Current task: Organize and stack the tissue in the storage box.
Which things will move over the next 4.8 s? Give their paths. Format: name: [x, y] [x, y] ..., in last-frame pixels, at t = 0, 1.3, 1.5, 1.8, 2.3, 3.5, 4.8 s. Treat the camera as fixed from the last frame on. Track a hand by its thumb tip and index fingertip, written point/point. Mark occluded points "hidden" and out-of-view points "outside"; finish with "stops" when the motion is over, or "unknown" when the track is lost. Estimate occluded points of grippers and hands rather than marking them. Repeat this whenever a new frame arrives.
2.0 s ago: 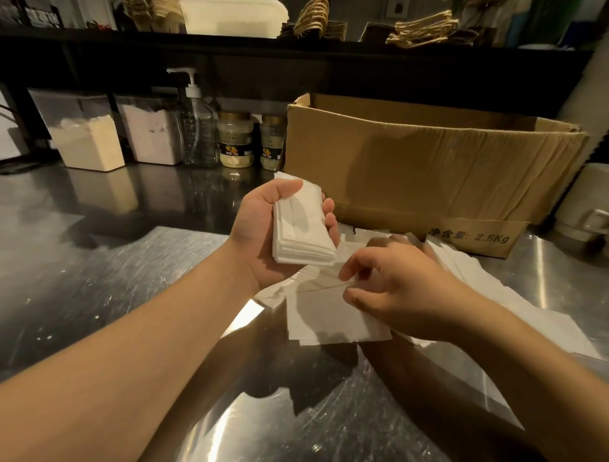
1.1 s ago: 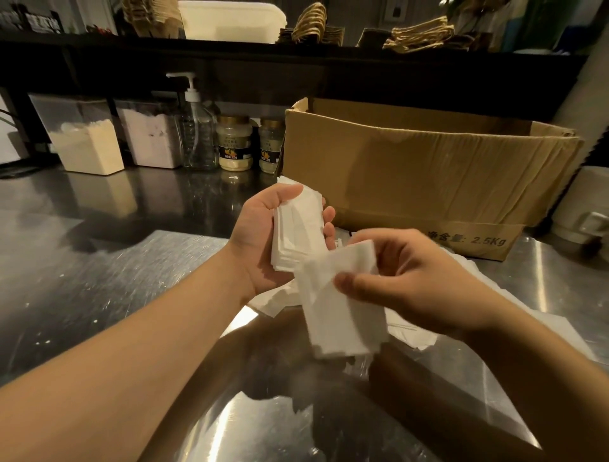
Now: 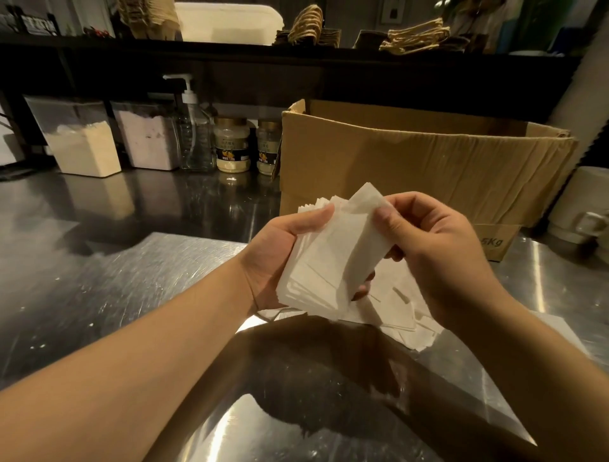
thick stack of white tissues: [309, 267] [326, 298] [322, 298] [328, 280] [324, 296] [327, 292] [327, 329]
folded white tissue: [350, 246] [357, 242] [355, 242] [416, 224] [346, 273] [332, 289] hidden
left hand: [331, 213]/[356, 225] [329, 224]/[351, 242] [329, 223]/[356, 241] [340, 218]/[378, 244] [342, 226]/[366, 240] [355, 263]/[363, 252] [330, 386]/[327, 293]
right hand: [374, 212]/[374, 210] [389, 210]/[386, 206] [393, 208]/[389, 207] [401, 198]/[387, 192] [356, 227]/[358, 221] [351, 240]/[352, 226] [323, 367]/[355, 266]

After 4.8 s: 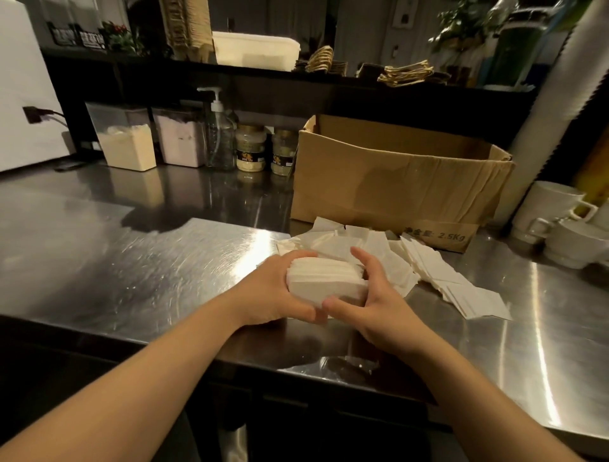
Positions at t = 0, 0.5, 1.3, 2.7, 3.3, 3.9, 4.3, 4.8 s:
thick stack of white tissues: [326, 283] [318, 276] [326, 285] [325, 292] [327, 291] [345, 274] [340, 207] [306, 81]
left hand: [326, 317]/[327, 261] [318, 287]/[307, 242] [322, 301]/[320, 268] [321, 306]/[326, 277] [317, 300]/[324, 271] [330, 288]/[326, 263] [330, 228]/[336, 208] [303, 127]/[308, 109]
right hand: [323, 303]/[347, 244] [313, 290]/[319, 265] [332, 294]/[353, 253] [329, 299]/[336, 245] [336, 313]/[337, 284] [350, 277]/[354, 249] [346, 192]/[344, 177] [304, 72]/[305, 66]

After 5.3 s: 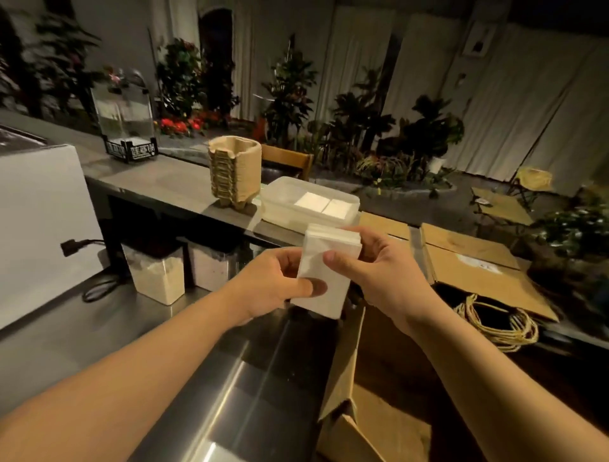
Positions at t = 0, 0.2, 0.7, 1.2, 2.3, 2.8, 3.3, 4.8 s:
thick stack of white tissues: [326, 270] [310, 225] [294, 165] [290, 173] [298, 198] [298, 192] [296, 183] hidden
left hand: [322, 291]/[326, 263] [309, 246]/[314, 224] [291, 175]/[292, 169] [286, 174]/[282, 173] [288, 197]/[300, 189] [305, 178]/[305, 184] [347, 211]/[336, 237] outside
right hand: [326, 258]/[332, 230] [308, 217]/[315, 198] [303, 161]/[306, 157] [297, 168]/[297, 172] [305, 196]/[310, 198] [314, 179]/[312, 184] [352, 211]/[347, 223] outside

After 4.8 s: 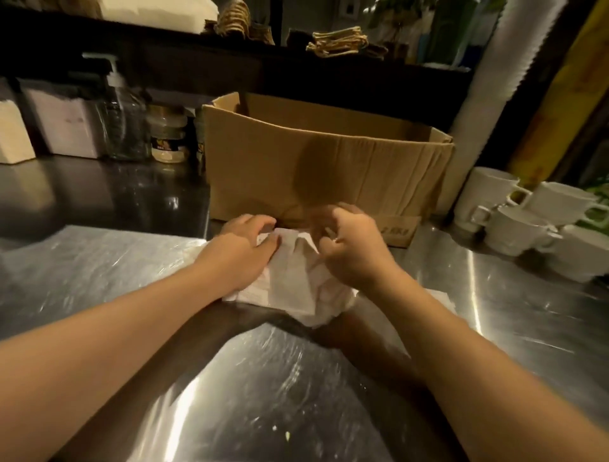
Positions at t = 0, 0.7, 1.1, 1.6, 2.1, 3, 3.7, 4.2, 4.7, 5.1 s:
thin stack of white tissues: hidden hidden hidden hidden [352, 257] [341, 239] [339, 256] [322, 240] [320, 239] [313, 227]
folded white tissue: hidden hidden hidden hidden hidden hidden hidden [398, 283] [380, 270] [385, 236]
left hand: [277, 231]/[276, 220] [328, 238]/[342, 234] [324, 239]/[338, 235] [327, 242]/[339, 239] [328, 242]/[339, 240] [322, 205]/[351, 218] [362, 232]/[359, 236] [331, 206]/[352, 220] [333, 207]/[351, 220] [319, 193]/[344, 206]
right hand: [312, 230]/[305, 221] [349, 267]/[363, 252] [360, 265]/[361, 251] [361, 253]/[362, 250] [365, 266]/[362, 250] [366, 213]/[364, 214] [362, 216]/[355, 223] [380, 285]/[396, 267] [398, 288]/[395, 262] [376, 230]/[377, 230]

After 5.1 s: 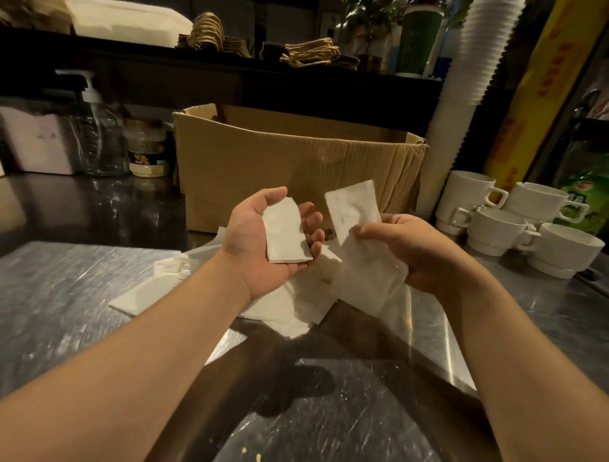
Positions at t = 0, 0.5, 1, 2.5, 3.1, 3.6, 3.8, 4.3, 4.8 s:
thin stack of white tissues: [285, 231] [280, 234] [278, 231] [279, 236] [306, 281] [308, 284] [308, 263] [316, 269] [316, 274]
folded white tissue: [360, 238] [340, 274] [349, 245] [336, 285] [331, 235] [331, 237] [361, 221] [322, 262] [321, 270]
left hand: [289, 196]/[316, 209] [282, 197]/[306, 210] [278, 195]/[303, 207] [281, 201]/[304, 212] [323, 215]/[350, 242] [320, 206]/[358, 253] [312, 214]/[339, 237] [330, 249]/[352, 249] [335, 262]/[357, 255]
right hand: [350, 231]/[352, 233] [327, 250]/[331, 243] [351, 241]/[347, 247] [345, 281]/[341, 262] [351, 230]/[338, 216] [351, 207]/[347, 211] [381, 199]/[377, 203] [329, 230]/[330, 227] [326, 230]/[320, 230]

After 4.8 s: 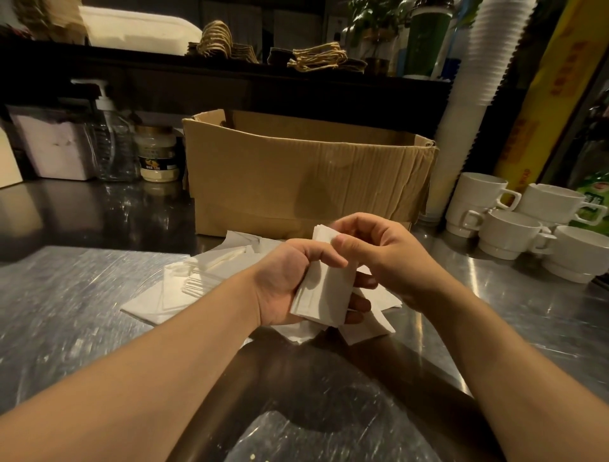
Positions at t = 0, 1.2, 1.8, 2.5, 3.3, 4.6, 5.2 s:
thin stack of white tissues: [324, 278] [290, 235] [288, 233] [312, 282] [308, 255] [289, 242] [289, 245]
folded white tissue: [367, 323] [358, 312] [348, 290] [332, 272] [313, 254] hidden hidden
folded white tissue: hidden hidden hidden hidden [366, 294] [356, 282] [354, 279]
left hand: [344, 267]/[366, 259] [288, 204]/[317, 213] [288, 202]/[316, 213] [338, 213]/[366, 249] [304, 210]/[335, 229] [284, 195]/[315, 211] [285, 197]/[316, 214]
right hand: [334, 234]/[329, 234] [332, 290]/[327, 265] [344, 259]/[346, 262] [336, 235]/[335, 237] [329, 237]/[336, 218] [333, 293]/[337, 255] [344, 262]/[340, 255]

